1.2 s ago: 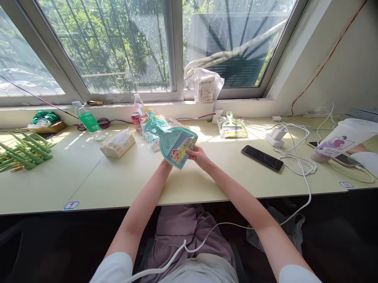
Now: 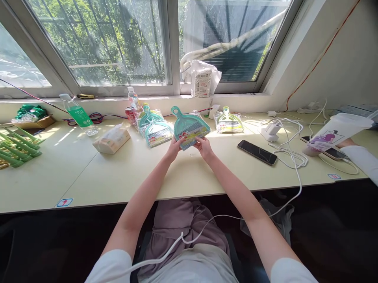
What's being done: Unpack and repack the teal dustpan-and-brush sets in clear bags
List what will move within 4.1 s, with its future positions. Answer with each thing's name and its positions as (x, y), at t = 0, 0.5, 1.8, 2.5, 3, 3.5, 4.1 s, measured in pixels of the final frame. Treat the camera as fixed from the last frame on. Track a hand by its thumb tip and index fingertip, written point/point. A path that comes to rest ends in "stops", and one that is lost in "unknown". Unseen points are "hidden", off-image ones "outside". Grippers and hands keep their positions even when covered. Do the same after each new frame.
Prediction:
bagged teal dustpan-and-brush set: (190, 129) (190, 129) (177, 129) (187, 135) (187, 135) (191, 128) (189, 133)
left hand: (186, 137)/(183, 133) (186, 136)/(183, 132) (172, 135)/(172, 133) (181, 141)/(182, 139) (182, 139)/(181, 137) (180, 136)/(182, 136) (181, 140)/(178, 137)
right hand: (194, 137)/(196, 134) (195, 136)/(196, 134) (207, 133)/(202, 127) (202, 133)/(201, 135) (201, 134)/(200, 132) (204, 133)/(205, 132) (197, 137)/(203, 132)

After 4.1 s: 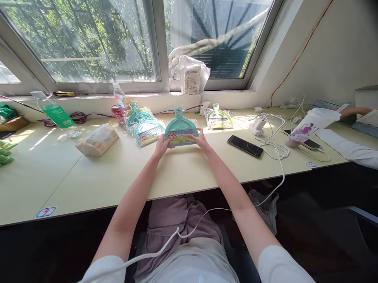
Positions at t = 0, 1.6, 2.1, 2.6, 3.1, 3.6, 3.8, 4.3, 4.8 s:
bagged teal dustpan-and-brush set: (181, 130) hidden (219, 121) (220, 121) (220, 118) (224, 118) stops
left hand: (172, 139)/(170, 136) (179, 145)/(182, 146) (178, 145)/(181, 146) (179, 145)/(182, 146) (179, 146)/(182, 146) (179, 147)/(182, 145) (178, 146)/(182, 145) (181, 144)/(182, 145) (147, 138)/(138, 130)

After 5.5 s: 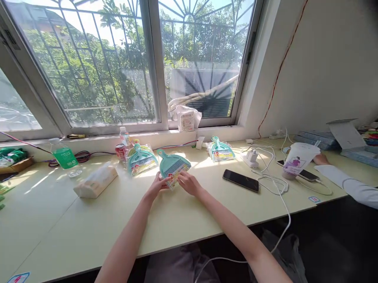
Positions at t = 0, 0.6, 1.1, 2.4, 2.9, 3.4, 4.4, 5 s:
teal dustpan: (174, 166) (176, 172) (178, 173) (200, 155) (182, 169) (180, 175) (174, 184) (182, 184)
small teal brush: (174, 167) (178, 173) (181, 174) (201, 156) (183, 170) (181, 176) (204, 182) (211, 184)
colorful label card: (177, 175) (184, 179) (188, 180) (204, 166) (189, 178) (221, 175) stops
clear plastic bag: (174, 165) (176, 172) (174, 169) hidden (130, 201) stops
left hand: (172, 178)/(167, 172) (170, 182)/(174, 177) (162, 171)/(164, 174) unknown
right hand: (178, 179)/(177, 183) (185, 171)/(186, 171) (187, 172)/(187, 170) (207, 160)/(207, 158) (190, 170)/(191, 170) (212, 159)/(208, 158) (204, 171)/(208, 173) (206, 176)/(209, 175)

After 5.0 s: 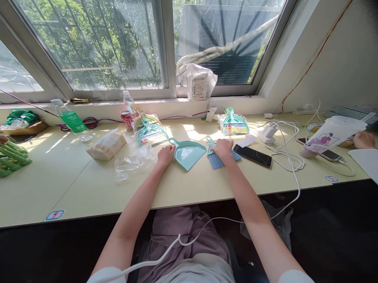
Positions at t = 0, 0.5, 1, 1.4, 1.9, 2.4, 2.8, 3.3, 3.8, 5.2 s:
teal dustpan: (188, 153) (202, 161) (201, 160) (198, 152) (185, 146) (186, 146) (186, 145) (185, 141) (195, 136) (190, 145)
small teal brush: (217, 156) (202, 163) (201, 163) (197, 155) (186, 148) (186, 146) (186, 145) (186, 142) (195, 136) (190, 145)
colorful label card: (246, 141) (246, 141) (246, 141) (246, 141) (245, 140) (193, 152) (193, 152) (190, 148) (199, 141) (194, 148)
clear plastic bag: (134, 163) (134, 163) (134, 163) (134, 163) (134, 163) (134, 163) (134, 163) (134, 163) (134, 163) (153, 138)
left hand: (174, 146)/(173, 154) (186, 150)/(187, 154) (181, 156)/(185, 159) (191, 147)/(190, 144) (182, 147)/(179, 140) unknown
right hand: (214, 148)/(217, 146) (195, 154)/(196, 153) (191, 156)/(194, 155) (195, 142)/(195, 143) (235, 145)/(235, 145) (196, 144)/(193, 145) (197, 144)/(196, 143) (192, 145)/(193, 143) (201, 142)/(203, 138) (198, 146)/(198, 142)

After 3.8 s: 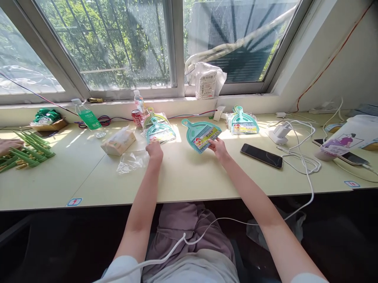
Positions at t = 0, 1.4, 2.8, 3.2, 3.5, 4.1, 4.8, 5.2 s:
teal dustpan: (202, 134) (197, 143) (194, 138) (194, 134) (197, 133) (196, 133) (188, 144) (188, 144)
small teal brush: (203, 134) (197, 143) (195, 139) (195, 135) (198, 134) (197, 135) (189, 145) (189, 144)
colorful label card: (206, 138) (203, 145) (198, 142) (199, 139) (202, 138) (201, 140) (192, 147) (192, 148)
clear plastic bag: (133, 160) (162, 134) (183, 128) (190, 127) (195, 130) (194, 131) (185, 140) (185, 141)
left hand: (159, 148)/(158, 145) (164, 144)/(168, 142) (184, 140)/(189, 136) (185, 137)/(187, 134) (190, 139)/(194, 137) (189, 138)/(178, 129) (186, 142)/(190, 135) (187, 142)/(189, 133)
right hand: (208, 140)/(210, 137) (205, 144)/(205, 141) (199, 142)/(200, 140) (201, 141)/(201, 139) (202, 140)/(203, 138) (201, 140)/(202, 139) (194, 147)/(193, 144) (195, 147)/(193, 144)

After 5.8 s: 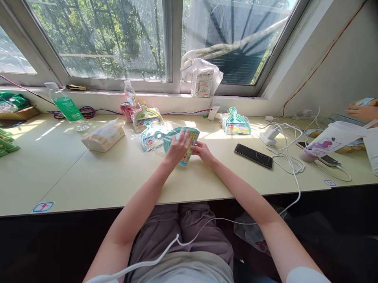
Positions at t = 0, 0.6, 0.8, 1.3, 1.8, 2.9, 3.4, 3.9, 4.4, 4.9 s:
teal dustpan: (181, 144) (181, 144) (181, 143) (183, 141) (187, 138) (190, 134) (188, 138) (189, 139) (193, 129) (197, 130)
small teal brush: (183, 144) (183, 144) (182, 144) (184, 142) (188, 139) (191, 135) (189, 139) (190, 139) (194, 129) (198, 131)
colorful label card: (190, 145) (191, 145) (191, 145) (192, 140) (193, 142) (196, 140) (192, 141) (194, 142) (200, 135) (201, 137)
clear plastic bag: (180, 141) (179, 140) (179, 141) (181, 138) (186, 135) (189, 130) (186, 134) (187, 135) (192, 126) (197, 129)
left hand: (188, 144)/(196, 137) (188, 144)/(194, 135) (188, 143)/(193, 136) (187, 145)/(194, 136) (183, 145)/(183, 144) (186, 145)/(191, 141) (182, 139)/(187, 136) (187, 146)/(188, 150) (189, 143)/(192, 136) (196, 142)/(198, 142)
right hand: (190, 147)/(189, 143) (190, 146)/(188, 143) (190, 146)/(188, 143) (191, 145)/(190, 142) (193, 143)/(193, 140) (196, 141)/(196, 139) (193, 141)/(192, 139) (194, 141)/(194, 140) (200, 138)/(200, 136) (202, 137)/(204, 136)

